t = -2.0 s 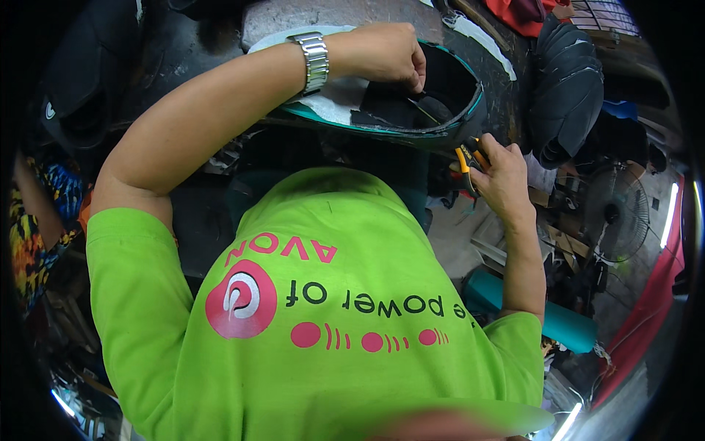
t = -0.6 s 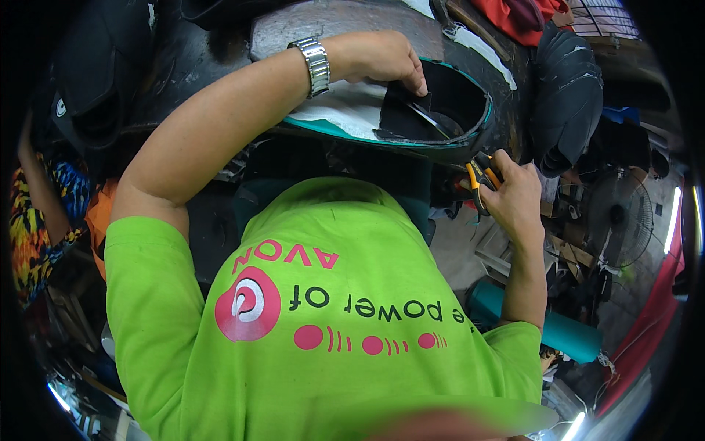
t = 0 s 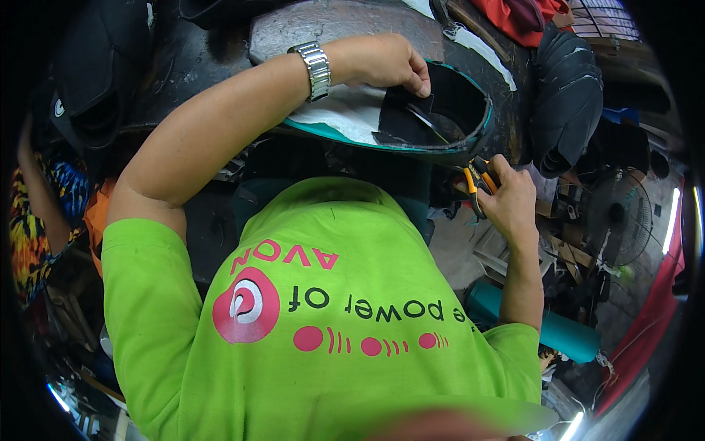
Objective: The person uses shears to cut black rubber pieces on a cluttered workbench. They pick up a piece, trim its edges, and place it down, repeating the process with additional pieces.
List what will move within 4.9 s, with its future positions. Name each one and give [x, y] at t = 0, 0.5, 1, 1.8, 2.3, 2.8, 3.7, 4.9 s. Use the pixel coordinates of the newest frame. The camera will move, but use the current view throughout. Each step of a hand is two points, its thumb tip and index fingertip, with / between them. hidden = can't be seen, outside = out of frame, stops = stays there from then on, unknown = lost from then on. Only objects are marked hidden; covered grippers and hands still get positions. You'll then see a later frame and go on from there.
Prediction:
orange and black shears: [464, 160] [463, 159] [458, 160] [460, 161] [460, 161] [454, 152] [451, 155] [416, 145]
black shoe upper with teal edge and white lining: [391, 108] [392, 110] [389, 120] [387, 115] [390, 115] [387, 115] [393, 123] [372, 71]
left hand: [426, 95]/[424, 92] [422, 100]/[424, 82] [381, 96]/[408, 63] [419, 95]/[412, 88] [423, 96]/[414, 89] [389, 106]/[421, 73] [394, 122]/[429, 78] [319, 27]/[324, 29]
right hand: [477, 186]/[493, 179] [477, 189]/[490, 179] [471, 193]/[486, 181] [472, 192]/[489, 178] [470, 186]/[490, 178] [459, 178]/[482, 167] [464, 185]/[476, 174] [424, 167]/[413, 188]

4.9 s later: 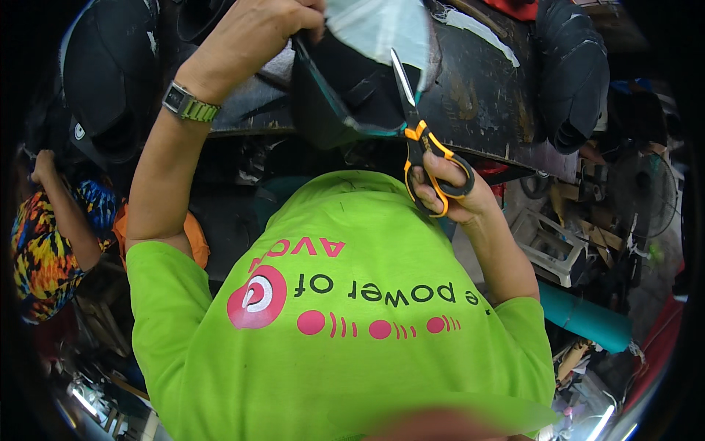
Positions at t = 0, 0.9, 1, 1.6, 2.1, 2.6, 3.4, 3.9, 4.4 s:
orange and black shears: [418, 130] [423, 133] [425, 129] [431, 127] [432, 111] [437, 93] [439, 89] [482, 132] [470, 104]
black shoe upper with teal edge and white lining: [361, 64] [338, 92] [336, 91] [340, 103] [351, 105] [350, 102] [355, 107] [356, 107] [367, 100]
left hand: [303, 31]/[308, 33] [325, 110]/[356, 58] [324, 112]/[366, 62] [345, 118]/[366, 96] [359, 135]/[395, 99] [360, 131]/[400, 90] [381, 99]/[394, 86] [389, 90]/[394, 80] [400, 85]/[399, 77]
right hand: [427, 151]/[420, 174] [425, 161]/[423, 170] [418, 160]/[428, 164] [420, 160]/[428, 159] [410, 142]/[416, 146] [421, 123]/[424, 123] [425, 120]/[427, 119] [514, 173]/[521, 153] [518, 135]/[519, 112]

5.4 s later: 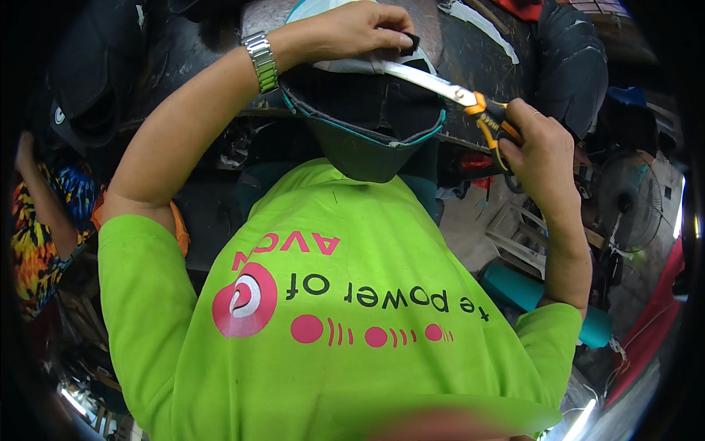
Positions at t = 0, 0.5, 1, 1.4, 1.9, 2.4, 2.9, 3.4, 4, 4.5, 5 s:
orange and black shears: [471, 101] [465, 52] [435, 26] [469, 17] [512, 114] [445, 182] [430, 158] [422, 161] [422, 166] stops
black shoe upper with teal edge and white lining: [363, 88] [366, 75] [363, 75] [377, 67] [372, 64] [371, 70] [375, 79] [370, 86] [367, 84] [361, 86] [360, 88]
long black trimmed strip: [409, 44] [401, 17] [390, 18] [327, 42] [251, 88] [251, 88] hidden hidden hidden hidden hidden
left hand: [409, 45]/[405, 49] [396, 20]/[400, 19] [380, 27]/[384, 21] [327, 134]/[303, 118] [369, 93]/[380, 70] [370, 81]/[372, 71] [358, 104]/[367, 95] [351, 109]/[359, 100] [342, 105]/[359, 94] [336, 116]/[349, 107] [336, 114]/[350, 105]
right hand: [504, 136]/[515, 124] [449, 70]/[442, 77] [427, 72]/[443, 59] [454, 55]/[467, 39] [511, 142]/[487, 130] [479, 202]/[444, 204] [466, 157]/[418, 172] [455, 163]/[422, 181] [461, 180]/[427, 198] stops

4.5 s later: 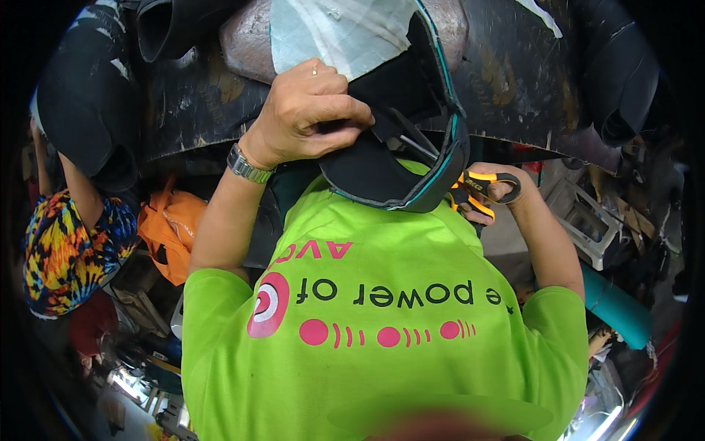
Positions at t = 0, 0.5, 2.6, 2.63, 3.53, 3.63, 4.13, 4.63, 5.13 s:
orange and black shears: [463, 176] [461, 175] [526, 156] [517, 163] [521, 118] [525, 114] [510, 110] [503, 103] [532, 81]
black shoe upper with teal edge and white lining: [374, 90] [374, 94] [362, 23] [363, 23] [370, 57] [370, 56] [378, 57] [379, 61] [366, 62]
short black trimmed strip: hidden hidden hidden hidden hidden hidden [377, 29] [388, 40] hidden
left hand: [352, 129]/[363, 119] [352, 126]/[363, 117] [350, 47]/[363, 19] [346, 47]/[365, 19] [360, 68]/[422, 52] [372, 64]/[421, 45] [402, 48]/[398, 34] [414, 61]/[402, 49] [398, 151]/[386, 138]
right hand: [496, 192]/[462, 209] [497, 191]/[467, 210] [504, 193]/[512, 181] [495, 202]/[505, 187] [519, 159]/[550, 158] [530, 155]/[556, 149] [536, 161]/[553, 140] [536, 150]/[547, 128] [522, 127]/[550, 122]

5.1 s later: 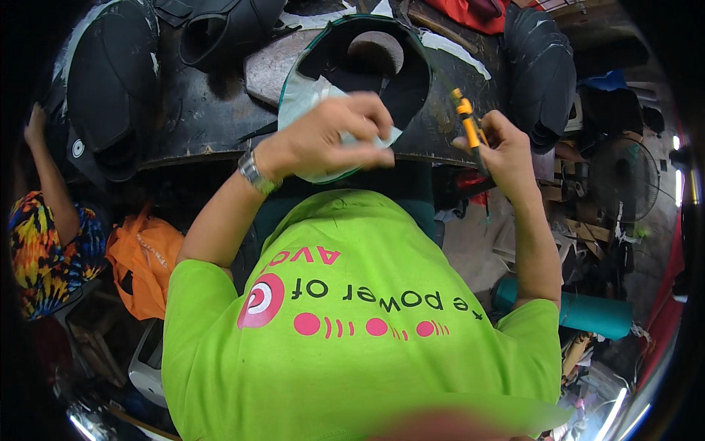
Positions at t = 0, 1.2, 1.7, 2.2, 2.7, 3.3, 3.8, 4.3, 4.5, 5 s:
orange and black shears: [464, 108] [442, 112] [427, 179] [424, 186] [428, 192] [429, 195] [432, 196] stops
black shoe upper with teal edge and white lining: [355, 94] [367, 99] [379, 97] [384, 123] [384, 123] [384, 124] stops
left hand: [374, 156]/[364, 147] [395, 105]/[403, 75] [414, 105]/[417, 85] [396, 163]/[413, 116] [393, 161]/[418, 129] [395, 161]/[421, 130] [395, 162]/[420, 132] [394, 164]/[420, 135] stops
right hand: [460, 142]/[480, 135] [422, 131]/[421, 132] [423, 203]/[420, 194] [424, 198]/[400, 190] [420, 209]/[405, 193] [417, 205]/[412, 195] [418, 206]/[416, 196] [416, 201]/[413, 189] [419, 204]/[414, 190] [414, 195]/[412, 184]

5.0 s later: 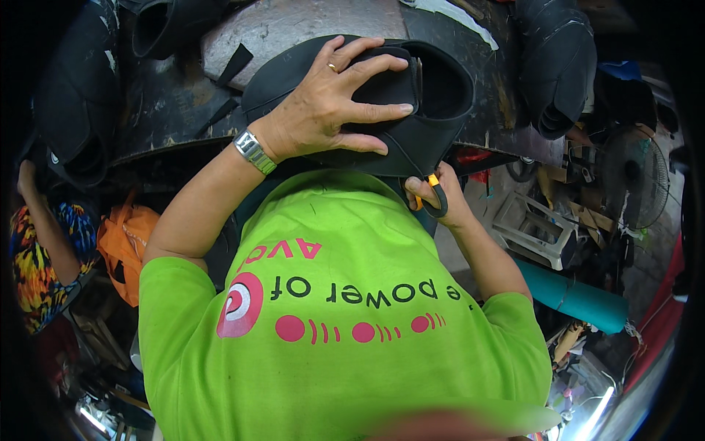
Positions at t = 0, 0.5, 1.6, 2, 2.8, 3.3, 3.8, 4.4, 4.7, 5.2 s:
orange and black shears: [427, 180] [429, 178] [497, 101] [470, 67] stops
black shoe upper with teal edge and white lining: [363, 105] [365, 104] [365, 98] [377, 95] [560, 92] [564, 77] [569, 90] [574, 111] stops
short black trimmed strip: [235, 65] [235, 65] [235, 65] [235, 65] [235, 65] hidden hidden [252, 83] [252, 88] hidden
left hand: [376, 149]/[407, 116] [375, 149]/[407, 117] [371, 97]/[379, 42] [364, 93]/[380, 64] [283, 110]/[291, 89] [318, 80]/[328, 64] [311, 87]/[325, 71] [263, 106]/[272, 95] [247, 98]/[256, 85] [230, 79]/[237, 65]
right hand: [401, 180]/[401, 164] [399, 182]/[399, 162] [498, 129]/[519, 124] [454, 67]/[465, 36] [568, 156]/[579, 147] [539, 121]/[569, 129] [522, 110]/[576, 136] [276, 158]/[266, 103] [266, 77]/[268, 34] [276, 68]/[282, 24]

